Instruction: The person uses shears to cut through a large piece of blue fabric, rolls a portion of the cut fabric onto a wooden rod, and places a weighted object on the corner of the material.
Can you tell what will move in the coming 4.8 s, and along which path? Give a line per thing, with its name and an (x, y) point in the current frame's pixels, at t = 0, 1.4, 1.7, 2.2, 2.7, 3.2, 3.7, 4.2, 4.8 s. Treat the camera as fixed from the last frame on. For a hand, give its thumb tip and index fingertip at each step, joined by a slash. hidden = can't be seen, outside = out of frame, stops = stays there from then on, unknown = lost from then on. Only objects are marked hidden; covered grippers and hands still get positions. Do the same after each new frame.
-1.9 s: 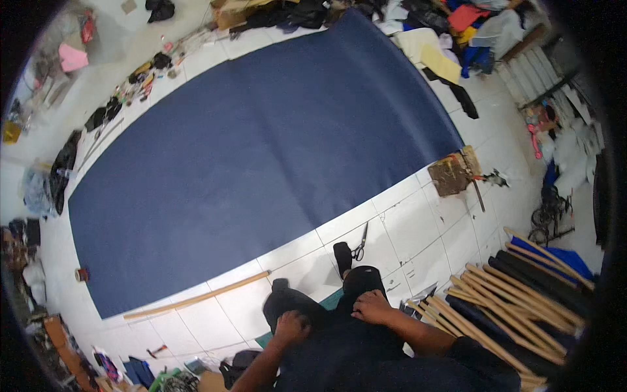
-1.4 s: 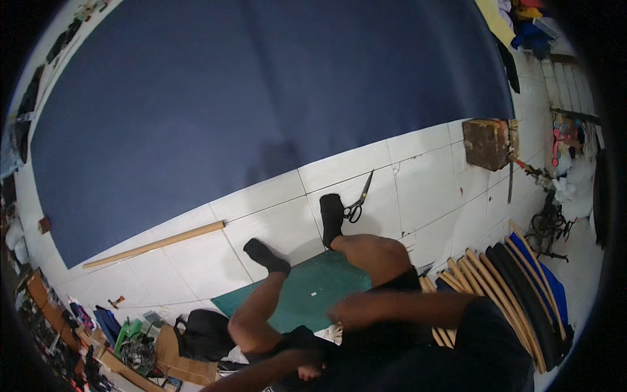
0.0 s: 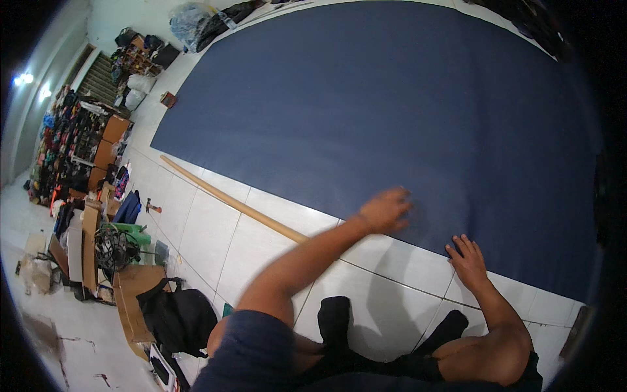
long cardboard tube: (240, 207) (304, 138) (306, 109) (383, 77) (500, 115) (373, 78) (253, 147) (245, 202) (259, 210)
left hand: (406, 223)/(411, 204) (309, 167)/(288, 160) unknown
right hand: (451, 264)/(449, 247) (386, 196)/(386, 176) (377, 154)/(377, 138) (436, 158)/(443, 145) (511, 242)/(521, 234) (429, 171)/(440, 157) (320, 185)/(321, 167) (321, 241)/(320, 224) (474, 243)/(475, 220)

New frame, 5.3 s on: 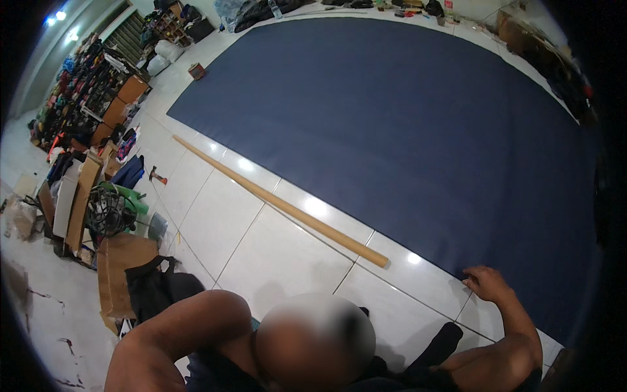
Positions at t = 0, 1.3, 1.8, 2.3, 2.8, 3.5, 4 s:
large black shears: hidden hidden (510, 342) (516, 320) (509, 308) (505, 304) (505, 300)
blue fabric sheet on a roll: (411, 137) (411, 137) (411, 137) (411, 137) (411, 137) (531, 230) (531, 225)
right hand: (467, 283)/(469, 272) (478, 346)/(481, 348) (422, 384)/(419, 385) (447, 364)/(444, 367) (434, 381)/(428, 385) (428, 376)/(420, 384) (432, 370)/(424, 380)

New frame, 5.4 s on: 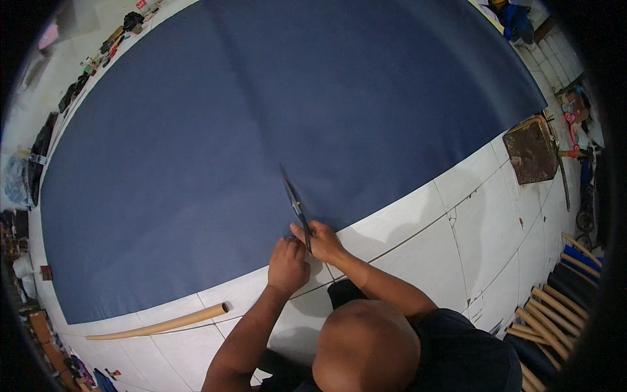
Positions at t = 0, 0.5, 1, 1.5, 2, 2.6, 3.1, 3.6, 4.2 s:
large black shears: (299, 211) (282, 174) (267, 146) (254, 115) (238, 81) (234, 79) (240, 89) (229, 58) (222, 40)
blue fabric sheet on a roll: (279, 137) (278, 123) stops
left hand: (302, 263)/(304, 242) (306, 265)/(303, 243) (308, 267)/(302, 245) (310, 273)/(305, 250) (312, 276)/(306, 253) (237, 119)/(222, 110) (243, 128)/(227, 119) (247, 137)/(231, 126) (248, 137)/(232, 128)
right hand: (294, 227)/(305, 239) (275, 189)/(290, 203) (259, 159)/(275, 178) (247, 128)/(264, 146) (227, 90)/(242, 106) (226, 90)/(241, 103) (231, 100)/(245, 112) (219, 65)/(232, 77) (214, 47)/(227, 56)

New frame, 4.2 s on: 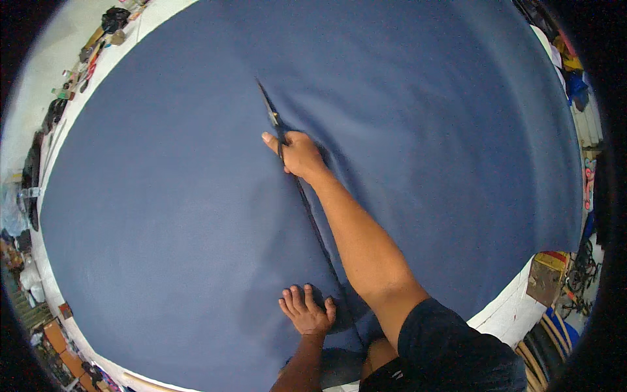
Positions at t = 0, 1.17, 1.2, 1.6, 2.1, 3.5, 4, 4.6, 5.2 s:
large black shears: (275, 120) (248, 54) (247, 51) (235, 21) (224, 0) (393, 213) (430, 272) (424, 371) hidden
left hand: (327, 300)/(307, 288) (250, 129)/(227, 115) (250, 129)/(228, 116) (252, 133)/(230, 119) (255, 141)/(232, 126) (244, 121)/(217, 112) (277, 329)/(265, 314) (258, 386)/(256, 383) outside
right hand: (263, 137)/(285, 154) (250, 93)/(266, 112) (249, 89)/(264, 109) (234, 47)/(250, 68) (221, 16)/(237, 28) (379, 248)/(406, 231) (399, 272)/(417, 257) (403, 361)/(410, 357) (399, 345)/(401, 330)

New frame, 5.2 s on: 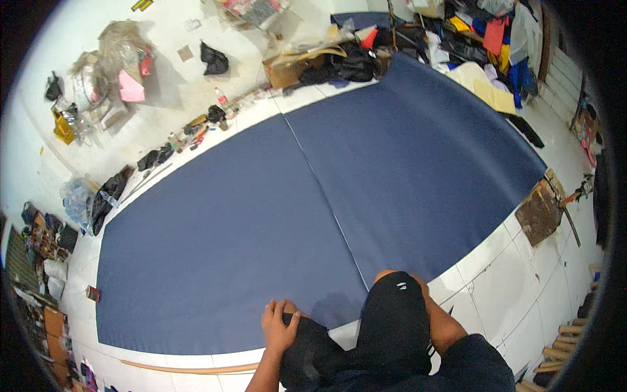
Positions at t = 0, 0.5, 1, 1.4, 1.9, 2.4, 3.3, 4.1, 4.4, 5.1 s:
blue fabric sheet on a roll: (416, 162) (405, 178) (427, 119) (430, 28) (418, 23) (380, 22) (263, 82) (120, 144) (101, 165) (81, 191)
left hand: (297, 314)/(281, 302) (307, 344)/(297, 326) (359, 354)/(346, 350) (395, 102)/(384, 125) (399, 86)/(397, 84) (305, 107)/(308, 106) (186, 101)/(188, 109) (120, 159)/(124, 164) (107, 180)/(110, 183) (87, 207)/(89, 210)
right hand: (401, 286)/(403, 279) (392, 275)/(398, 273) (471, 187)/(463, 199) (492, 147)/(486, 144) (413, 72)/(429, 71) (303, 38)/(325, 34) (142, 229)/(154, 228) (95, 278)/(101, 279) (87, 286)/(92, 286) (76, 302)/(79, 307)

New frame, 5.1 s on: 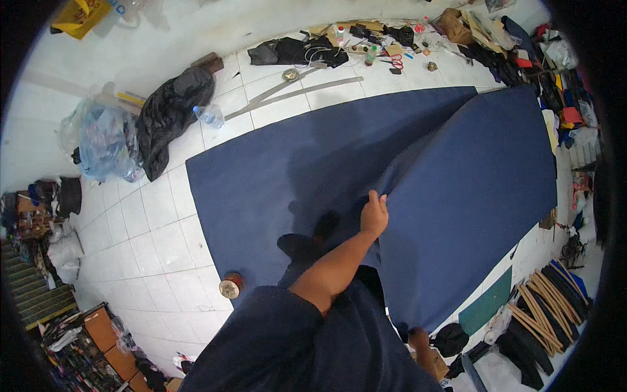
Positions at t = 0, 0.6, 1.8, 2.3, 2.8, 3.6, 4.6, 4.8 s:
blue fabric sheet on a roll: (465, 201) (433, 295) outside outside (214, 329) (220, 298) (215, 324) (215, 324)
left hand: (386, 196)/(378, 197) (301, 209)/(296, 206) (182, 182)/(184, 180) (150, 219)/(153, 213) (179, 233)/(182, 234) (224, 207)/(225, 203) (227, 210)/(226, 213) (226, 208)/(226, 212)
right hand: (409, 335)/(412, 334) (331, 341)/(333, 340) (217, 346)/(223, 345) (197, 346)/(201, 346) (212, 331)/(217, 330) (254, 312)/(259, 312) (234, 279)/(244, 282) (236, 275)/(246, 278)

